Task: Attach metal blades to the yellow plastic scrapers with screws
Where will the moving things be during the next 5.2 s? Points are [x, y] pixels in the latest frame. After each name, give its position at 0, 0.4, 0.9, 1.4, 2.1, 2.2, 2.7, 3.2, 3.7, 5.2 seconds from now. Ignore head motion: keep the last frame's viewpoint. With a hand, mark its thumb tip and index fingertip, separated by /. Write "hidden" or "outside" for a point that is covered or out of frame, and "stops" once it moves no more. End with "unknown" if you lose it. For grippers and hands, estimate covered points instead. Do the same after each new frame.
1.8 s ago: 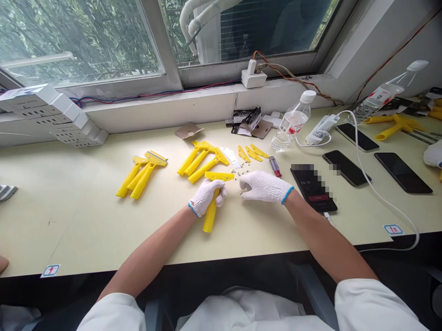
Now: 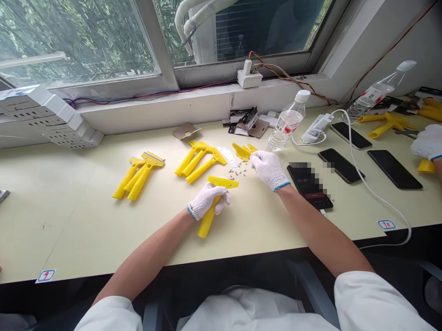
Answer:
yellow plastic scraper without blade: [213, 204] [214, 204] [213, 204] [214, 204] [210, 188] [202, 178] [194, 159] [186, 163] stops
yellow plastic scraper with blade: [143, 177] [143, 177] [143, 177] [143, 177] [143, 177] [143, 177] [143, 177] [143, 177] [145, 175] [215, 207]
red-handled screwdriver: [279, 179] [279, 179] [279, 179] [279, 179] [279, 179] [279, 179] [279, 179] [279, 179] [281, 178] [264, 165]
left hand: [227, 190]/[231, 197] [229, 190]/[228, 203] [227, 188]/[227, 201] [232, 193]/[230, 199] [213, 193]/[219, 174] [207, 182]/[208, 162] [205, 156]/[207, 155] [160, 156]/[155, 149] [152, 166]/[146, 165] [228, 194]/[228, 195]
right hand: [252, 158]/[253, 167] [263, 153]/[262, 152] [235, 182]/[232, 184] [236, 184]/[235, 184] [243, 173]/[245, 175] [241, 172]/[244, 174] [247, 168]/[249, 170] [264, 157]/[266, 155] [269, 168]/[274, 164] [276, 161]/[284, 153]

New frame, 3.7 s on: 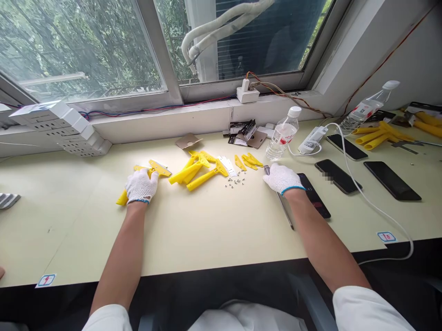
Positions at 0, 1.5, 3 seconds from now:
yellow plastic scraper with blade: [148, 182] [213, 214] [211, 217]
red-handled screwdriver: [276, 187] [259, 177] [234, 175]
left hand: [155, 173]/[150, 172] [227, 202]/[227, 202] [230, 214]/[226, 210]
right hand: [268, 177]/[273, 173] [270, 171]/[279, 163] [232, 144]/[248, 154]

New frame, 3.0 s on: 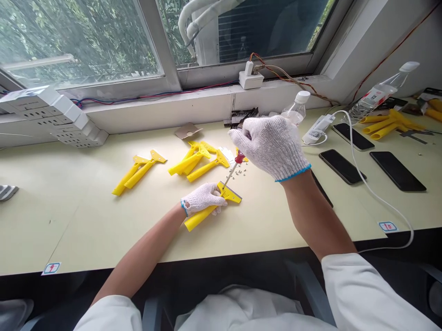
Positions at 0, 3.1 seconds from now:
right hand: [233, 132]/[252, 142] [232, 141]/[233, 141]

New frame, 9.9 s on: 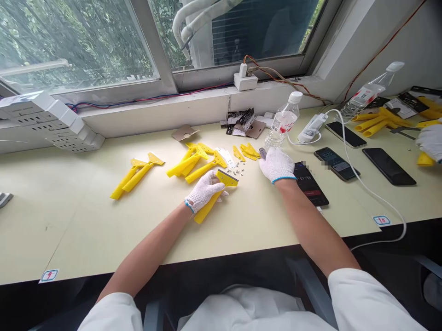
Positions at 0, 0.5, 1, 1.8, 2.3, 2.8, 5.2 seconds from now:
red-handled screwdriver: [272, 169] [272, 168] [272, 168] [272, 168] [271, 167] hidden [233, 150]
left hand: [227, 185]/[223, 181] [227, 187]/[220, 185] [229, 189]/[222, 186] [224, 187]/[225, 185] [223, 185]/[216, 194] [224, 187]/[216, 196] [217, 181]/[213, 184]
right hand: [253, 158]/[257, 153] [228, 181]/[226, 183] [227, 182]/[227, 187] [242, 175]/[239, 174] [265, 161]/[272, 154] unknown

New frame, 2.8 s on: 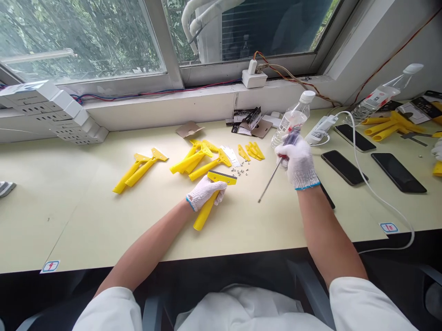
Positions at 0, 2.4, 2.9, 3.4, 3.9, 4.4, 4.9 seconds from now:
yellow plastic scraper with blade: [211, 200] [209, 194] [209, 195] [203, 201] [200, 200] [203, 199] [206, 195]
red-handled screwdriver: hidden [245, 148] [245, 149] [248, 161] [249, 168] [248, 165] [251, 164]
left hand: [228, 186]/[221, 194] [221, 179]/[217, 183] [219, 178]/[214, 180] [213, 185]/[211, 187] [212, 187]/[210, 189] [214, 186]/[213, 187] [215, 187]/[215, 183]

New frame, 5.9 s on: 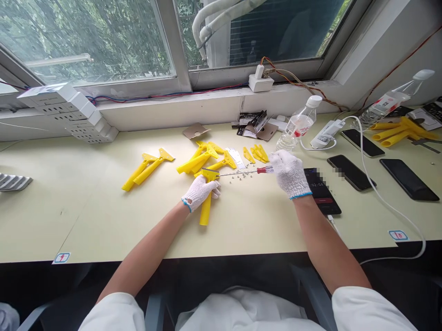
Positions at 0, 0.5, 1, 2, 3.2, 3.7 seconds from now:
red-handled screwdriver: [257, 171] [256, 169] [256, 167] [261, 165] stops
right hand: [270, 156]/[271, 160] [269, 159]/[270, 159] [270, 162]/[270, 154] [276, 160]/[277, 152] stops

